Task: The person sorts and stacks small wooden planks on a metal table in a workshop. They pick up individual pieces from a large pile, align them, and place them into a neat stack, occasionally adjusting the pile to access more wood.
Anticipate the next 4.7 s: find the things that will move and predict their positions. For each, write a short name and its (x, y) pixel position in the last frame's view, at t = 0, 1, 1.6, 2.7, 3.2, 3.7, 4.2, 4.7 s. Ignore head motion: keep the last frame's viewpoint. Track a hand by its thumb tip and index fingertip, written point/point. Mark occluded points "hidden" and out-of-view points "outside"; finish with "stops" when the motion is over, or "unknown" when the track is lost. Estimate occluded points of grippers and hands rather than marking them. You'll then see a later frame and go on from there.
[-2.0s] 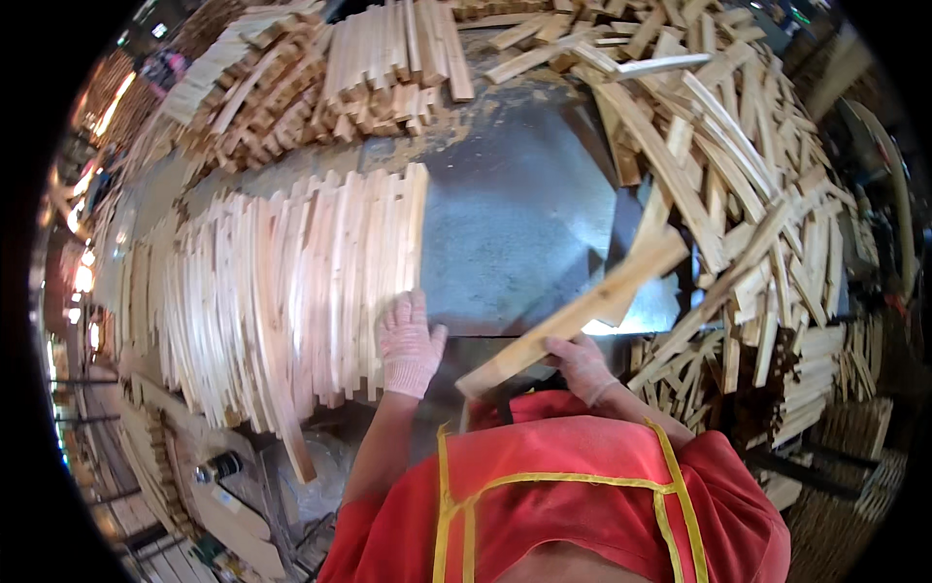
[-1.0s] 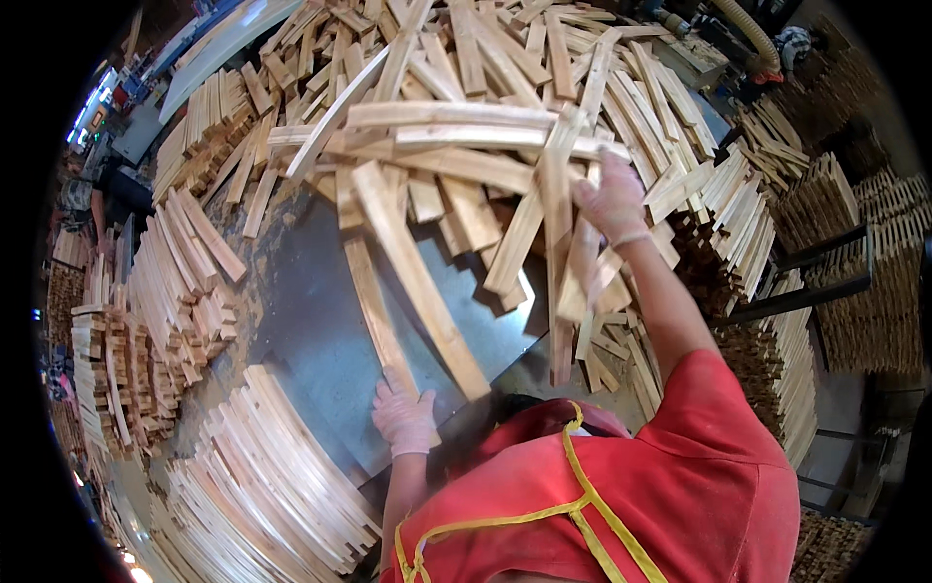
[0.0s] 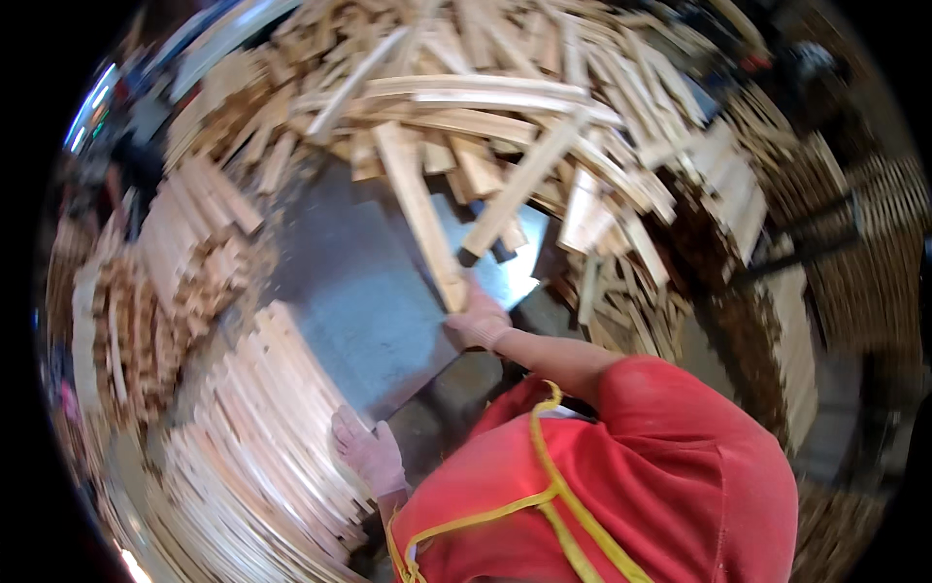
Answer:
long pale wooden plank: hidden hidden hidden (385, 270) (346, 313) (326, 390) hidden hidden
light tan wooden plank: (521, 187) (521, 187) (521, 187) (521, 187) (449, 209) (398, 308) (322, 406) (365, 413)
left hand: (377, 427)/(339, 410) (350, 420)/(315, 409) (351, 400)/(317, 391) (407, 309)/(402, 303) (397, 366)/(375, 356) (396, 449)/(346, 422) (357, 429)/(345, 414) (364, 443)/(340, 429)
right hand: (448, 321)/(471, 273) (490, 152)/(488, 132) (485, 152)/(477, 132) (474, 277)/(452, 249) (496, 233)/(474, 209) (386, 306)/(398, 306) (334, 401)/(331, 401) (388, 359)/(358, 365)

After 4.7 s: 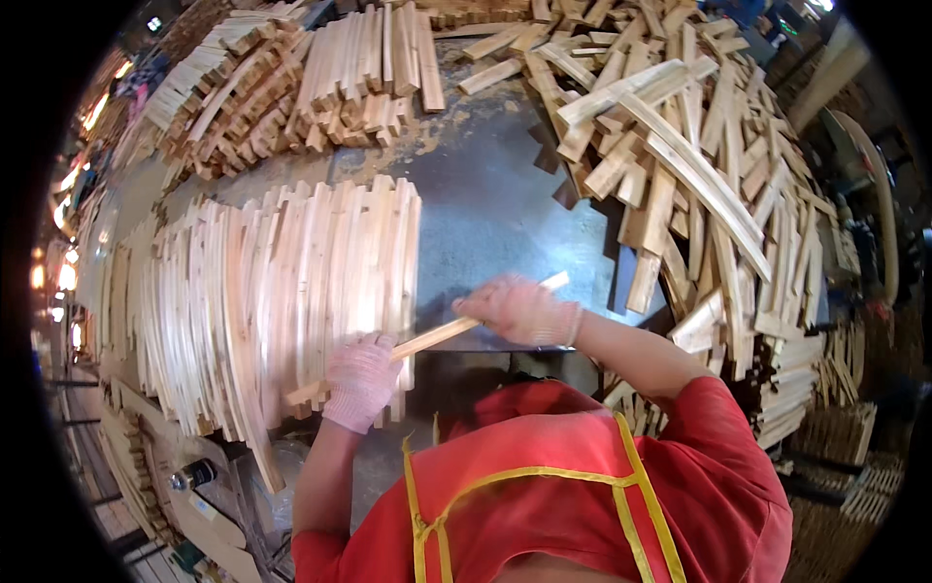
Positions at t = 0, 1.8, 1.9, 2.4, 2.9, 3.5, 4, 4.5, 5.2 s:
whitish wooden plank: (714, 201) (714, 201) (714, 201) (714, 201) (714, 201) (714, 201) (688, 159) (533, 204) hidden
bundle of wooden planks: (371, 291) (438, 287) (433, 287) (426, 208) (421, 265) (392, 292) (368, 286) (368, 286) (387, 304)
left hand: (396, 357)/(383, 327) (387, 361)/(383, 361) (381, 343)/(375, 347) (396, 231)/(353, 220) (374, 289)/(355, 250) (381, 347)/(364, 312) (415, 331)/(394, 298) (426, 322)/(402, 293) (322, 397)/(332, 387)
right hand: (487, 313)/(458, 296) (459, 258)/(471, 239) (456, 257)/(468, 239) (450, 212)/(451, 192) (452, 273)/(457, 218) (420, 316)/(419, 291) (674, 169)/(674, 141) (532, 207)/(525, 195) (439, 300)/(443, 292)

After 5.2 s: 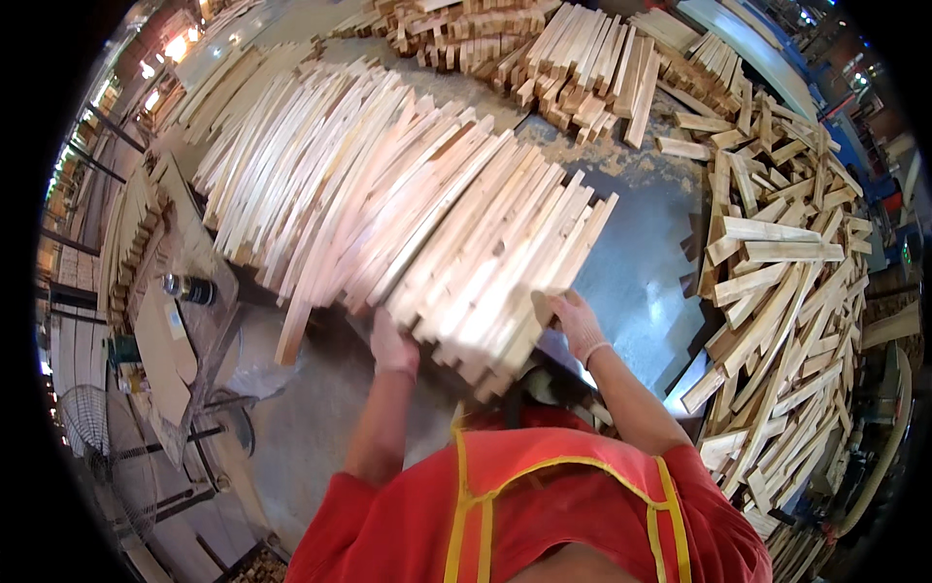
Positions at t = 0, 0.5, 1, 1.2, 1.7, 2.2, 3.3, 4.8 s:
bundle of wooden planks: (502, 270) (528, 268) (581, 195) (597, 122) (577, 61) (570, 58) (584, 61) (580, 48)
pinkish wooden plank: hidden hidden hidden hidden hidden (535, 35) (559, 27) (607, 87)
left hand: (382, 308)/(395, 306) (472, 306)/(457, 280) (513, 246)/(489, 197) (549, 130)/(534, 96) (549, 27)/(540, 11) (536, 33)/(524, 24) (525, 29)/(539, 0) outside
right hand: (552, 297)/(552, 292) (572, 315)/(575, 305) (608, 259)/(603, 259) (633, 175)/(629, 177) (609, 75)/(614, 83) (593, 81)/(618, 88) (559, 72)/(589, 78) (627, 176)/(625, 178)

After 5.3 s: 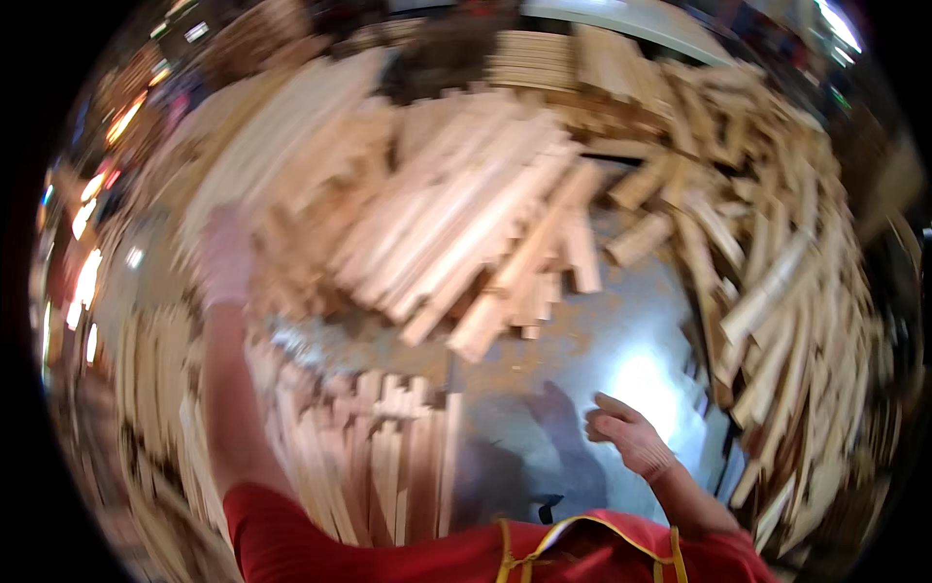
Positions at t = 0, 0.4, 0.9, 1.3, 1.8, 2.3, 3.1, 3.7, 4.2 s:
narrow wooden plank: hidden (774, 363) (754, 404) (693, 442) (447, 517) (458, 503) hidden hidden hidden
tan wooden plank: hidden (658, 370) (658, 370) (658, 370) (658, 370) (658, 370) (602, 457) (459, 498) hidden
rough brownish wooden plank: hidden hidden hidden hidden hidden (817, 460) (812, 455) (810, 474) (816, 529)
left hand: (231, 241)/(223, 215) (373, 333)/(352, 292) (621, 493)/(620, 454) (637, 508)/(637, 473) (421, 559)/(403, 543) (515, 530)/(512, 502) (595, 486)/(577, 463) (457, 528)/(441, 502) (649, 507)/(672, 476)
right hand: (597, 422)/(593, 401) (723, 368)/(742, 351) (741, 408)/(762, 389) (711, 460)/(710, 436) (623, 520)/(622, 486) (688, 525)/(695, 497) (817, 457)/(795, 444) (765, 512)/(773, 487) (773, 545)/(782, 537)

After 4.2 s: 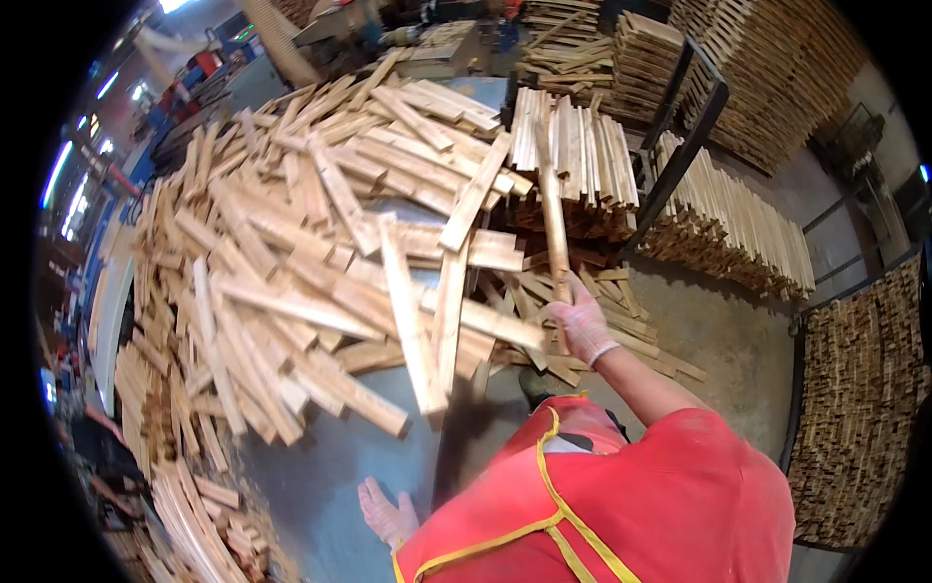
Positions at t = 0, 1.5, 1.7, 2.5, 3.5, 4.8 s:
yellowish wooden plank: hidden (459, 167) (298, 109) hidden hidden hidden
pale wooden plank: (412, 313) (412, 313) (412, 313) (374, 424) (377, 544) outside
light wooden plank: (449, 313) (449, 313) (449, 313) (449, 313) (474, 298) hidden
left hand: (403, 501)/(367, 482) (460, 480)/(432, 479) (479, 483)/(449, 484) (422, 521)/(397, 507) (383, 535)/(371, 539) outside
right hand: (551, 308)/(558, 276) (502, 202)/(481, 190) (357, 132)/(341, 127) (366, 431)/(359, 380) (452, 271)/(469, 229) (391, 384)/(380, 350)

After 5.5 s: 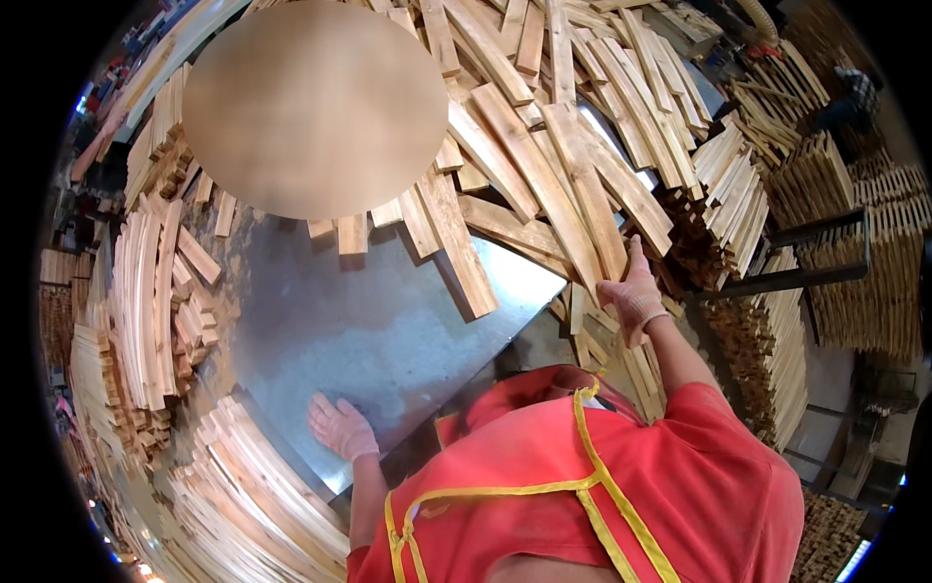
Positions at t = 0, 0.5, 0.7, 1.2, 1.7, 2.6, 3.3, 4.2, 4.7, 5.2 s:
wide wooden plank: (543, 187) (386, 292) (329, 400) (280, 493) (286, 497) hidden hidden hidden hidden hidden
knotty wooden plank: (594, 211) (400, 292) (333, 387) (251, 463) (245, 473) hidden hidden hidden hidden hidden
tan wooden plank: hidden hidden hidden hidden hidden (516, 152) (389, 70) (387, 21) (406, 3) (434, 2)
left hand: (339, 403)/(315, 397) (373, 381)/(362, 363) (344, 406)/(343, 390) (289, 501)/(288, 480) (320, 522)/(292, 511) (321, 429)/(290, 424) (334, 401)/(308, 398) (312, 462)/(276, 458) (332, 388)/(302, 384) (333, 393)/(304, 389)
right hand: (603, 286)/(629, 236) (439, 362)/(432, 318) (373, 415)/(362, 377) (305, 478)/(305, 474) (331, 471)/(309, 467) (561, 233)/(576, 194) (394, 156)/(421, 111) (375, 368)/(367, 333) (441, 69)/(456, 62) (489, 73)/(502, 52)

